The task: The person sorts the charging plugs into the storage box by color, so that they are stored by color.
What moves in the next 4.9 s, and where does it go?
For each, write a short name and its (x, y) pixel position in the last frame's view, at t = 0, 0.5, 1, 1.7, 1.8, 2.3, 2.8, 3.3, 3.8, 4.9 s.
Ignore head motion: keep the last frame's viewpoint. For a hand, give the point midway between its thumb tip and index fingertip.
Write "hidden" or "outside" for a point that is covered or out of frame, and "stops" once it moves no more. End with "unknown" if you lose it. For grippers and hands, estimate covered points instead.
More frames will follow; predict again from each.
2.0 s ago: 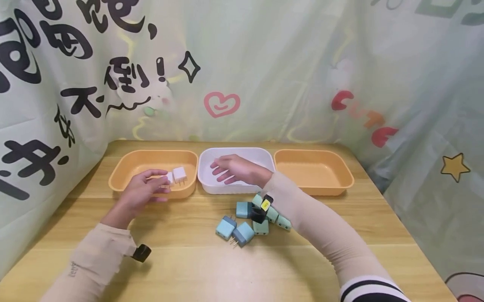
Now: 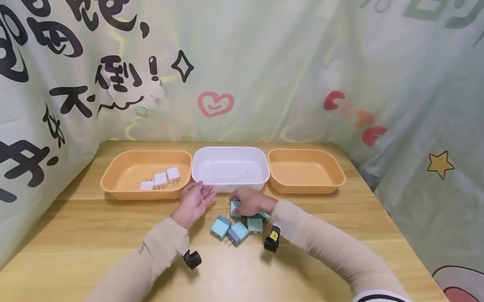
blue charging plug: (236, 209) (236, 209) (235, 209) (235, 200) (235, 199) (233, 185) (233, 175) (234, 172) (236, 173) (239, 173)
right hand: (234, 208) (236, 212) (234, 209) (232, 199) (232, 197) (231, 183) (231, 171) (233, 167) (238, 168) (239, 166)

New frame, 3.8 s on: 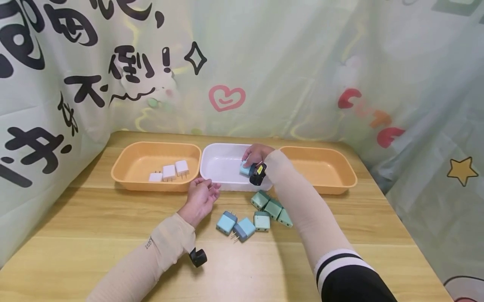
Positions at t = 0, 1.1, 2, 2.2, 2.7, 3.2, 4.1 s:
right hand: (247, 165) (249, 163) (252, 152) (253, 152) (251, 159) (248, 168) (242, 203)

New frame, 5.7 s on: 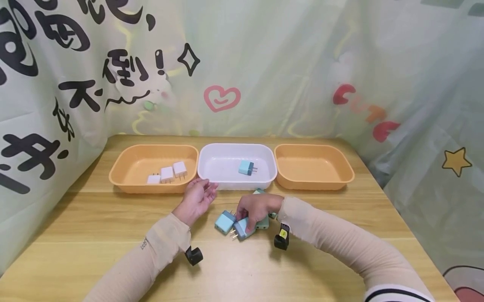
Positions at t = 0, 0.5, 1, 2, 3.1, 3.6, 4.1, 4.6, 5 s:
blue charging plug: (244, 228) (246, 232) (247, 230) (245, 213) (239, 185) (234, 173) (232, 165) (229, 162) (227, 163)
right hand: (247, 229) (248, 233) (248, 230) (243, 212) (236, 182) (233, 170) (232, 163) (230, 160) (228, 161)

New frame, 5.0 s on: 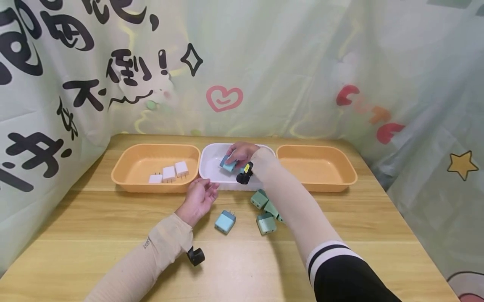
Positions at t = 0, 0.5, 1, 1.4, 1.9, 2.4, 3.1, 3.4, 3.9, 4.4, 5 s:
right hand: (229, 162) (228, 163) (229, 162) (230, 160) (233, 153) (240, 151) (238, 167) (237, 179) (233, 201) (228, 211) (229, 219)

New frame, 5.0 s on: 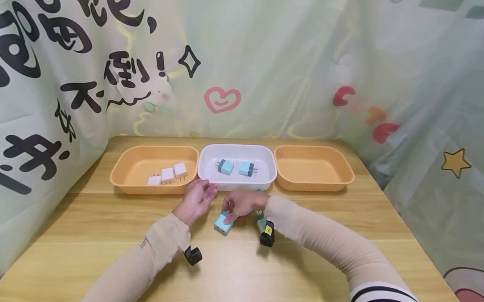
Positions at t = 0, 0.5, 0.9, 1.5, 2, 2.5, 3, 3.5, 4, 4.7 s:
blue charging plug: (224, 222) (227, 222) (229, 220) (232, 213) (233, 208) (232, 197) (234, 181) (237, 171) (238, 168) (238, 173)
right hand: (227, 219) (229, 219) (231, 218) (233, 210) (234, 205) (235, 193) (236, 177) (239, 168) (241, 165) (241, 170)

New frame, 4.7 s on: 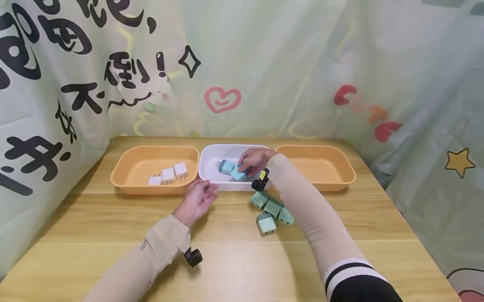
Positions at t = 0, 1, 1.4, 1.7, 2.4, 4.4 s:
left hand: (211, 181) (211, 181) (212, 181) (211, 181) (211, 181) (265, 213)
right hand: (242, 170) (244, 174) (245, 174) (245, 174) (250, 155) (371, 163)

